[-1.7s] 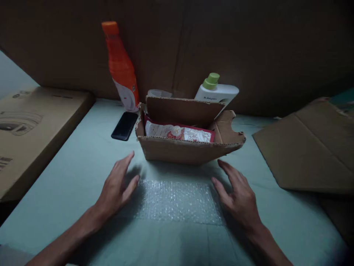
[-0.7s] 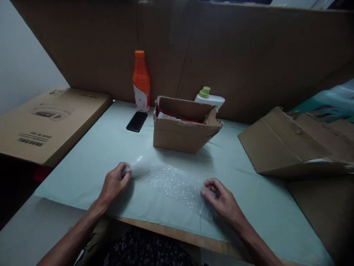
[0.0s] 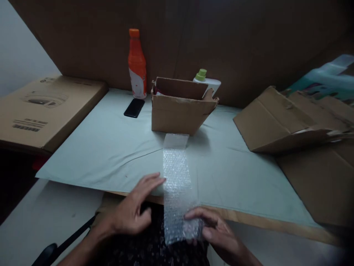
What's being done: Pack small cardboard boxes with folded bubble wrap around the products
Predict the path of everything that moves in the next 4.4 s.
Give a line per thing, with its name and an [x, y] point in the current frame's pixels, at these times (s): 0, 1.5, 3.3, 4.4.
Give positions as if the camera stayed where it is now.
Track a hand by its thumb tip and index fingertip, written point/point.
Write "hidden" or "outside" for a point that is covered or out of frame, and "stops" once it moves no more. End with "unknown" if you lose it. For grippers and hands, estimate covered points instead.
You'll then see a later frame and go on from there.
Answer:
small open cardboard box with red-and-white pouch: [180, 108] [180, 108] [180, 108] [207, 136]
clear bubble wrap strip: [178, 188] [172, 168] [211, 89] hidden
left hand: [148, 204]/[167, 179] [161, 179]/[166, 165] [155, 106]/[152, 87] [176, 146]/[175, 135]
right hand: [204, 230]/[186, 218] [181, 179]/[175, 171] [204, 94]/[209, 93] [223, 163]/[223, 160]

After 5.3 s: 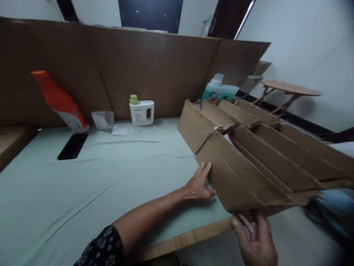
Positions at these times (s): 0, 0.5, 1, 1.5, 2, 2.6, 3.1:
small open cardboard box with red-and-white pouch: [243, 177] [233, 178] stops
bunch of folded bubble wrap: hidden hidden hidden [204, 198] [164, 174] [182, 174] [205, 172]
left hand: [217, 196]/[210, 165] [175, 257]/[181, 226] [157, 265]/[169, 242] [178, 216]/[186, 195] [154, 181]/[161, 170] [172, 175]/[170, 148] [190, 170]/[203, 163]

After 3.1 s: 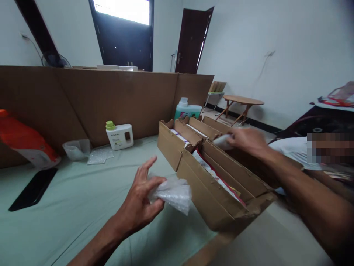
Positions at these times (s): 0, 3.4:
bunch of folded bubble wrap: [173, 194] [193, 215]
left hand: [159, 194]/[169, 184] [181, 225]/[185, 197]
right hand: [226, 138]/[225, 138] [192, 161]/[180, 156]

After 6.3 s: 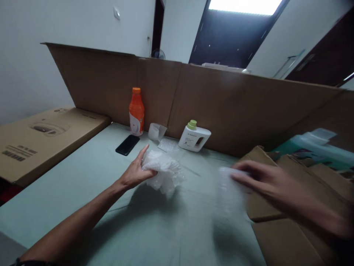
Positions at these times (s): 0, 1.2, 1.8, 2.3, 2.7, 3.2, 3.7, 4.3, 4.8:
bunch of folded bubble wrap: [163, 170] [159, 135] stops
clear bubble wrap strip: [231, 194] [170, 147] stops
black smartphone: [128, 145] [130, 141] [127, 171] [138, 188] [132, 189] [132, 189] [131, 187] [121, 168] [127, 142]
left hand: [156, 168]/[148, 142] [128, 150]/[125, 141] [125, 182]/[115, 163] [129, 184]/[131, 177] [125, 182]/[132, 180] [124, 182]/[130, 180] [124, 181]/[130, 180] [120, 160]/[121, 163] [125, 135]/[123, 134]
right hand: [233, 172]/[232, 172] [187, 203]/[186, 194] [142, 204]/[142, 194] [139, 194]/[148, 181] [137, 198]/[146, 183] [141, 196]/[145, 184] [142, 197]/[145, 183] [146, 193]/[146, 185] [146, 195]/[140, 192]

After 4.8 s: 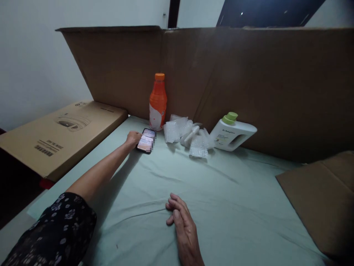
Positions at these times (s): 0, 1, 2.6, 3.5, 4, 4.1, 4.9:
small open cardboard box with red-and-white pouch: outside outside hidden [192, 196] [190, 196] [188, 193] [184, 192]
clear bubble wrap strip: [199, 147] [199, 147] [199, 147] [199, 147] [202, 147] [202, 146] [284, 248]
left hand: [145, 132]/[142, 131] [182, 147]/[182, 137] [134, 253]/[138, 219] [153, 212]/[153, 200] [153, 204]/[150, 200] [152, 204]/[150, 200] [154, 205]/[149, 189]
right hand: [176, 210]/[167, 203] [167, 215]/[162, 209] unknown

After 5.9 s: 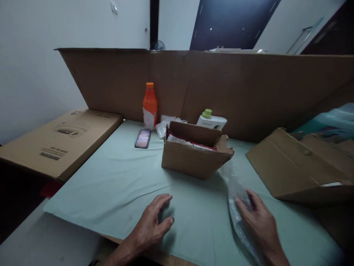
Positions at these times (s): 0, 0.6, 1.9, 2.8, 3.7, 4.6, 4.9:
small open cardboard box with red-and-white pouch: [194, 153] [194, 153] [193, 145] stops
clear bubble wrap strip: [239, 207] [194, 204] [194, 204] [187, 201] [180, 218] [179, 214] [178, 207]
left hand: [172, 219]/[174, 196] [159, 194]/[149, 176] [170, 161]/[168, 147] [141, 190]/[141, 182] outside/[185, 233] [164, 249]/[175, 233] [165, 232]/[170, 216]
right hand: [237, 195]/[238, 186] [224, 224]/[219, 211] [208, 165]/[206, 160] [233, 214]/[231, 205] outside/[208, 226] [183, 246]/[175, 237] [187, 245]/[181, 234]

